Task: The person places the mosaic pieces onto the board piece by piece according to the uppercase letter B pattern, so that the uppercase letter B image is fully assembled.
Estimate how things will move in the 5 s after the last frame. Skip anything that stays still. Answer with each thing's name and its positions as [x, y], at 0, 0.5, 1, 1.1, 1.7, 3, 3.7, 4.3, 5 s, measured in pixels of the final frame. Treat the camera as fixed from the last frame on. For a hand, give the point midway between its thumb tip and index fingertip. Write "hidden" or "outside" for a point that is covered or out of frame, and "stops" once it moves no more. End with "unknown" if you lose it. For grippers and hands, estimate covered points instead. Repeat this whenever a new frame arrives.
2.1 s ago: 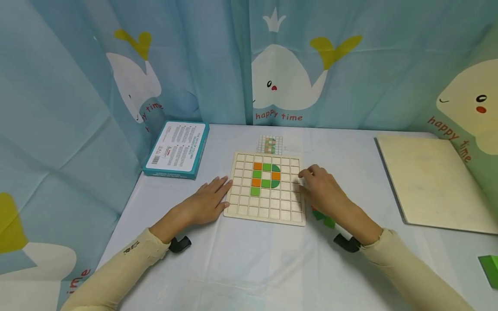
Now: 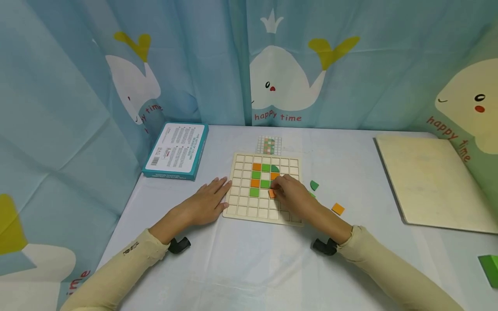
dark green quarter-circle tile: [314, 186] [314, 186] [314, 186] [314, 186] [314, 186] [319, 180] [315, 179] [278, 193] [274, 194]
right hand: [283, 192] [281, 195] [275, 194] [274, 196] [274, 196] [330, 179] [324, 181] [287, 195] [284, 199]

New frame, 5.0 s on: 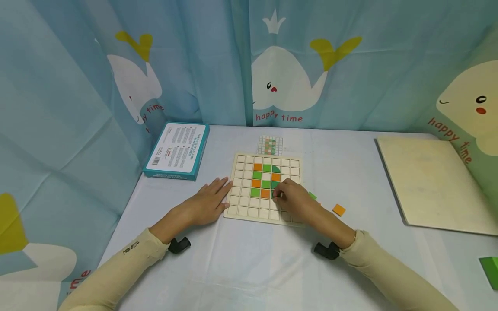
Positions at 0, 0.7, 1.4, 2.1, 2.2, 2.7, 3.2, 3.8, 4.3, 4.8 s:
orange square tile: [338, 210] [338, 210] [338, 201] [309, 187] [296, 188] [259, 200] [254, 202] stops
light green square tile: [313, 196] [313, 196] [313, 196] [313, 196] [313, 196] [313, 196] [313, 196] [313, 196] [311, 193] [305, 188]
right hand: [285, 200] [334, 197] [346, 204] [320, 189] [309, 190] [269, 202] [265, 207] [312, 195] [319, 195] [315, 191]

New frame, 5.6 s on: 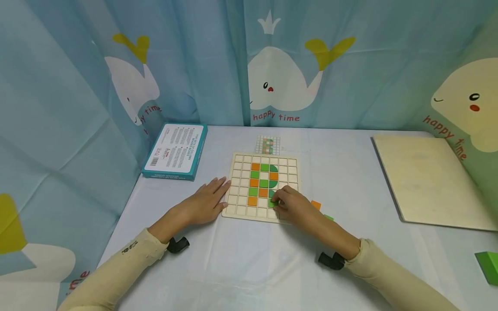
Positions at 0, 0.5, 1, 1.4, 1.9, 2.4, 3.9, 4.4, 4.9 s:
light green square tile: [329, 218] [328, 219] [327, 220] [324, 215] [327, 204] [277, 204] [251, 211] stops
right hand: [284, 207] [304, 196] [334, 221] [336, 218] [337, 208] [290, 205] [317, 200] [326, 200] [322, 198]

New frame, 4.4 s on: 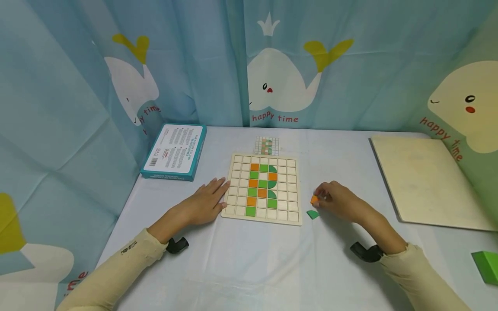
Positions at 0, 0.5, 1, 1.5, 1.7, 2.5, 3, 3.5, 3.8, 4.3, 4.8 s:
orange square tile: [314, 200] [311, 197] [286, 197] [262, 212] stops
dark green quarter-circle tile: [312, 214] [312, 214] [312, 214] [312, 214] [312, 214] [312, 214] [318, 216] [314, 210] [300, 206] [272, 212] [271, 214]
right hand: [325, 200] [321, 198] [298, 199] [273, 214] [271, 217] [318, 215] [325, 218] [321, 215] [309, 210] [282, 217] [282, 217]

